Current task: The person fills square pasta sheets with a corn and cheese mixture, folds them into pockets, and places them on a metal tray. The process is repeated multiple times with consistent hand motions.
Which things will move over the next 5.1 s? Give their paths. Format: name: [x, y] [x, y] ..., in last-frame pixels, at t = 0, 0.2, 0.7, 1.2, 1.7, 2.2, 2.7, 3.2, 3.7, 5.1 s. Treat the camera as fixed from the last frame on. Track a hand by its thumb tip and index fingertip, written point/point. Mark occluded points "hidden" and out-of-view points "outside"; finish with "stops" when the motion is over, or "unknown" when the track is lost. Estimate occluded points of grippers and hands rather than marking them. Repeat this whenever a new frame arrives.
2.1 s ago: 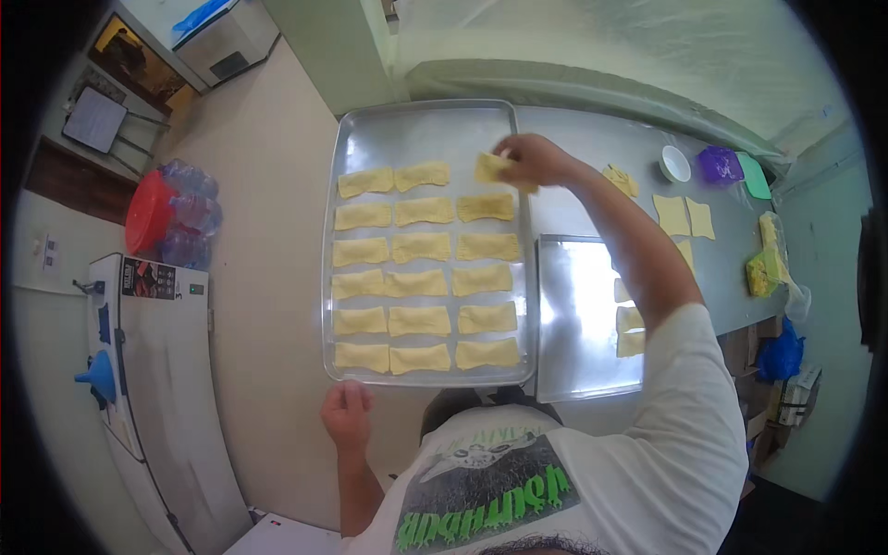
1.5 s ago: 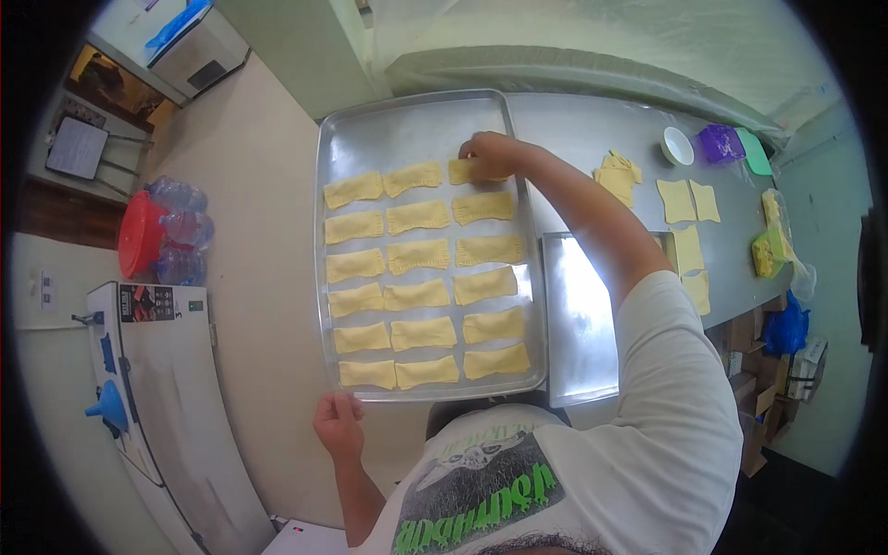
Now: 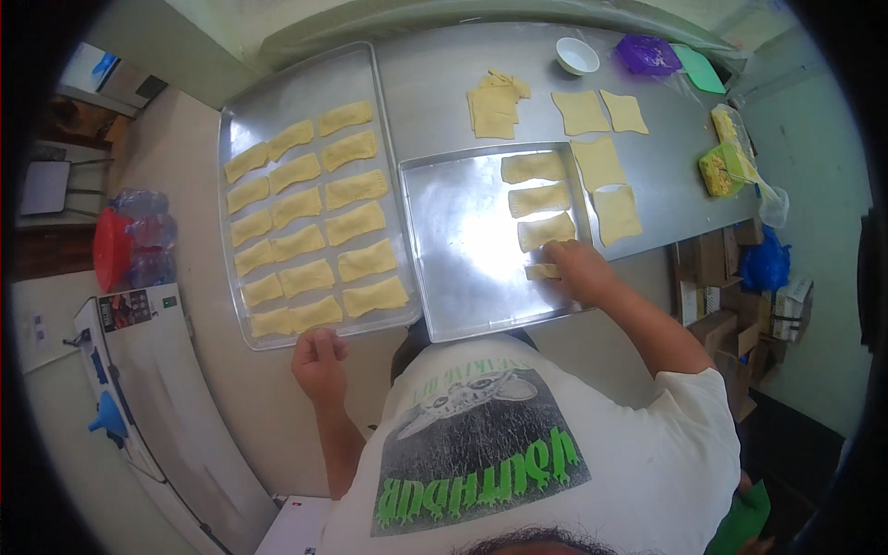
folded dough pocket: [549, 269] [542, 270] [282, 120] [251, 136] stops
folded dough pocket: [545, 230] [545, 230] [545, 230] [545, 230] [545, 230] [545, 230] [532, 234] [536, 240] [384, 143] [297, 112]
left hand: [318, 329]/[329, 335] [297, 334]/[308, 340] [241, 363]/[250, 366] [231, 372]/[240, 375] [234, 361]/[244, 367] [278, 340]/[289, 348] [314, 337]/[328, 345] [303, 341]/[318, 347] [265, 356]/[276, 362] [234, 361]/[244, 365]
right hand: [552, 281]/[550, 261] [555, 275]/[551, 259] [287, 121]/[291, 106] [252, 137]/[249, 129] [273, 115]/[267, 95] [546, 230]/[540, 214] [536, 234]/[529, 224] [540, 244]/[535, 233] [382, 143]/[379, 131] [293, 123]/[286, 109]

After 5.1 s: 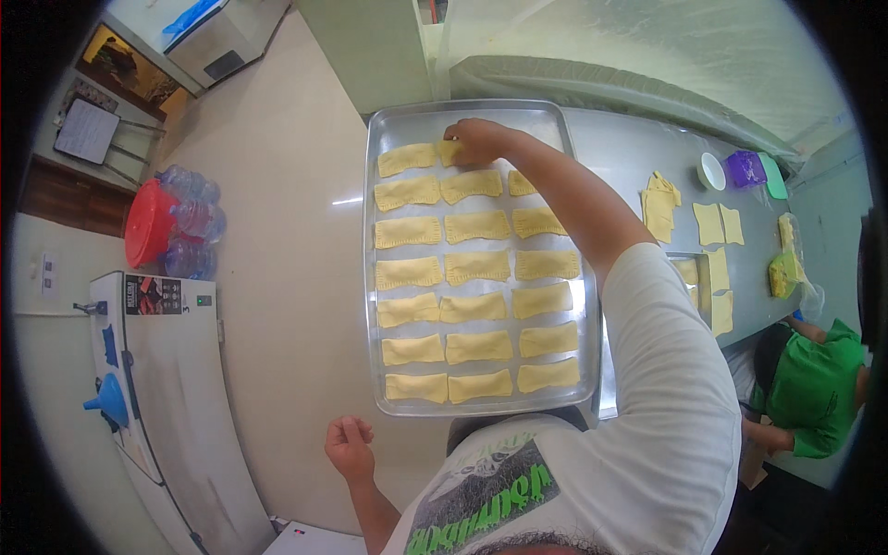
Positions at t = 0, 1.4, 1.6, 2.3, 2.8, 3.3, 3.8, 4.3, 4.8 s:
folded dough pocket: [671, 299] [671, 299] [670, 300] [662, 303] [680, 314] [567, 150] [523, 150] stops
left hand: [345, 417]/[356, 423] [407, 394]/[416, 405] [463, 392]/[468, 403] [489, 422]/[494, 429] [458, 410]/[467, 417] [389, 420]/[399, 427] [357, 422]/[368, 428] [381, 419]/[393, 427] [497, 416]/[503, 423]
right hand: [458, 163]/[446, 144] [686, 290]/[683, 277] [676, 311]/[676, 292] [666, 310]/[663, 300] [681, 321]/[671, 307] [563, 152]/[550, 133] [520, 154]/[501, 142] [656, 201]/[646, 188] [670, 279]/[670, 261]

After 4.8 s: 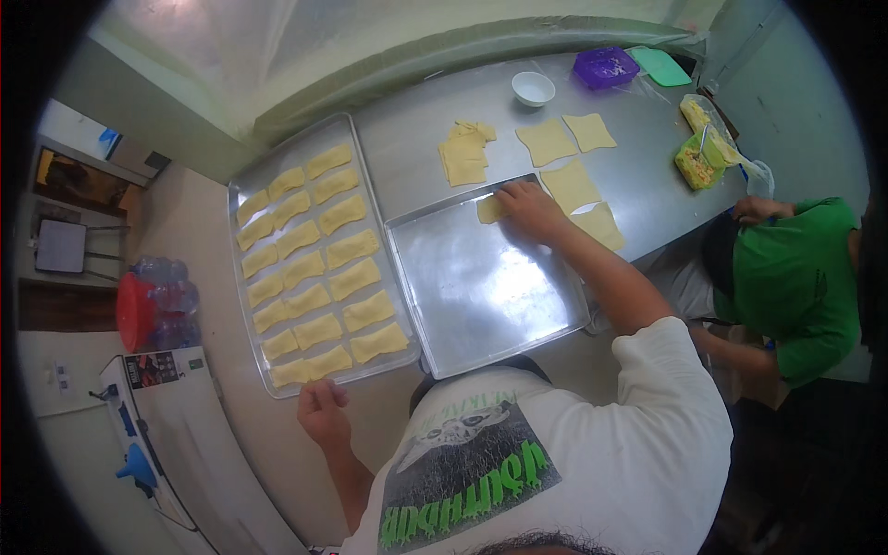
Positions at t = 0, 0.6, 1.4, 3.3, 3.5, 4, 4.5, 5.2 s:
folded dough pocket: [499, 207] [491, 203] [502, 208] [252, 178] stops
left hand: [318, 381]/[329, 387] [344, 397]/[357, 401] [339, 391]/[350, 394] [238, 368]/[247, 373] [259, 355]/[269, 362] [416, 344]/[421, 350] [436, 278]/[442, 286] [621, 186]/[617, 196]
right hand: [508, 215]/[501, 197] [501, 210]/[498, 196] [501, 213]/[500, 205] [415, 232]/[405, 217] [541, 250]/[547, 234] [566, 275]/[568, 273] [701, 222]/[690, 217] [738, 148]/[738, 149]

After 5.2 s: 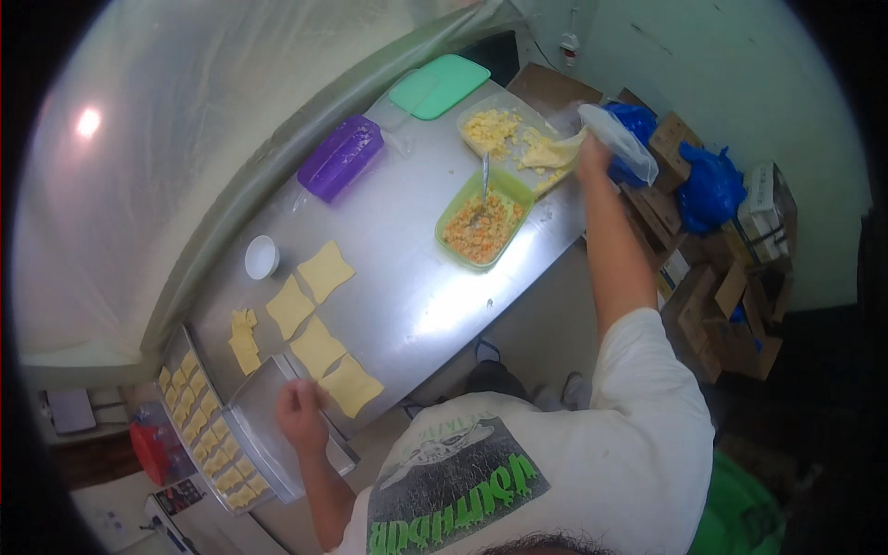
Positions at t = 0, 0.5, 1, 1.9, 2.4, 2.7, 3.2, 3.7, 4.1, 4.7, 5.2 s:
plastic piping bag of filling: [572, 147] [530, 130] [552, 118] [576, 124] [507, 132] [321, 239] [288, 275] [288, 279] [287, 278] [302, 262] [321, 246]
left hand: [306, 380]/[314, 384] [540, 128]/[504, 120] [555, 133]/[539, 115] [591, 196]/[566, 148] [346, 408]/[346, 395] [317, 451]/[317, 440] [306, 474]/[306, 465] [306, 471]/[305, 463] [306, 469]/[305, 460] [307, 467]/[307, 457] [309, 461]/[309, 452]
right hand: [582, 127]/[586, 125] [523, 137]/[527, 121] [533, 124]/[527, 122] [575, 118]/[557, 118] [516, 108]/[497, 123] [325, 205]/[316, 235] [290, 243]/[288, 272] [289, 248]/[290, 275] [288, 248]/[291, 276] [314, 221]/[309, 250] [327, 213]/[327, 240]

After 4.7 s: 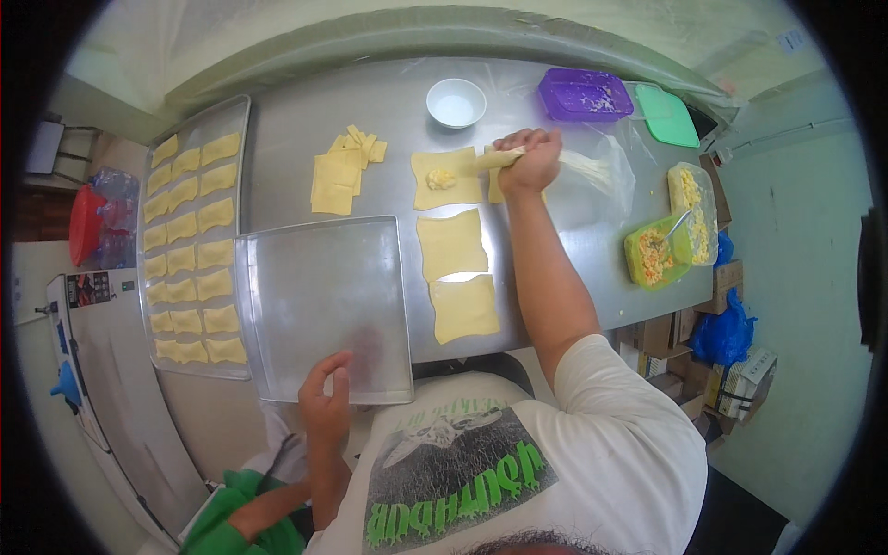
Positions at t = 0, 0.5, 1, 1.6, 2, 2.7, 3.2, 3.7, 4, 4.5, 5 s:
plastic piping bag of filling: [541, 158] [566, 163] [576, 163] [588, 161] [728, 226] [703, 273] stops
left hand: [341, 370]/[344, 357] [348, 365]/[351, 352] [351, 365]/[354, 352] [354, 364]/[358, 352] [372, 339]/[378, 325] [488, 313]/[483, 300] [496, 302]/[490, 290] [487, 189]/[489, 178] [491, 154]/[495, 145] [501, 158]/[498, 152] [500, 187]/[504, 181]
right hand: [558, 130]/[532, 148] [567, 133]/[546, 154] [578, 133]/[559, 154] [582, 133]/[562, 149] [722, 196]/[698, 182] [674, 285]/[698, 273] [667, 293]/[679, 280] [611, 213]/[603, 197] [526, 159]/[516, 154] [522, 163]/[513, 156] [530, 188]/[524, 185]

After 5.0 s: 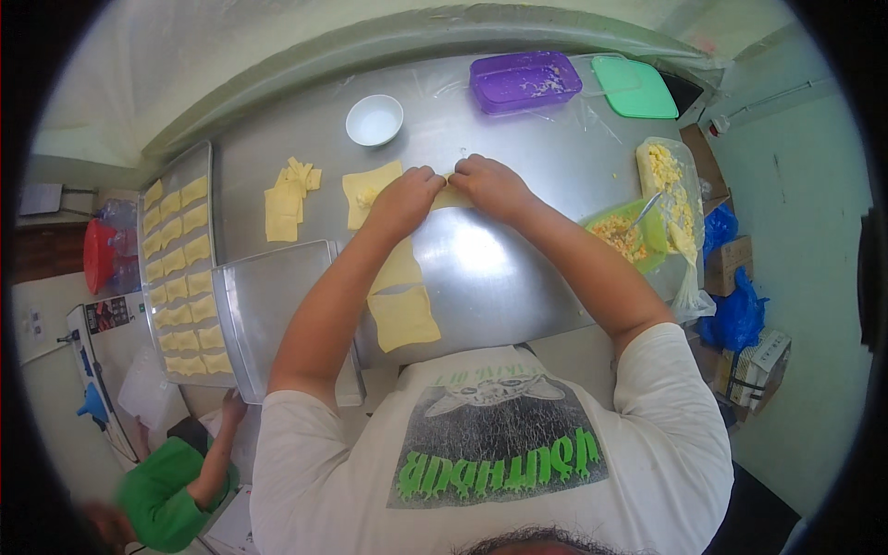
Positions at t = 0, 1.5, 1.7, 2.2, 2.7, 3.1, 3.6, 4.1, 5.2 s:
square dough sheet: [450, 196] [446, 195] [446, 194] [447, 194] [448, 196] [451, 193] [449, 193] [437, 193] [192, 175]
left hand: [432, 194]/[437, 187] [448, 239]/[446, 204] [449, 242]/[447, 205] [446, 236]/[445, 209] [447, 227]/[424, 182] [447, 225]/[418, 182] [441, 221]/[415, 182] [401, 265]/[368, 229] [185, 402]/[186, 388]
right hand: [466, 190]/[460, 188] [460, 240]/[458, 204] [463, 246]/[461, 210] [473, 239]/[464, 210] [459, 219]/[475, 177] [464, 220]/[479, 179] [465, 219]/[480, 177] [446, 198]/[437, 177] [191, 180]/[189, 169]

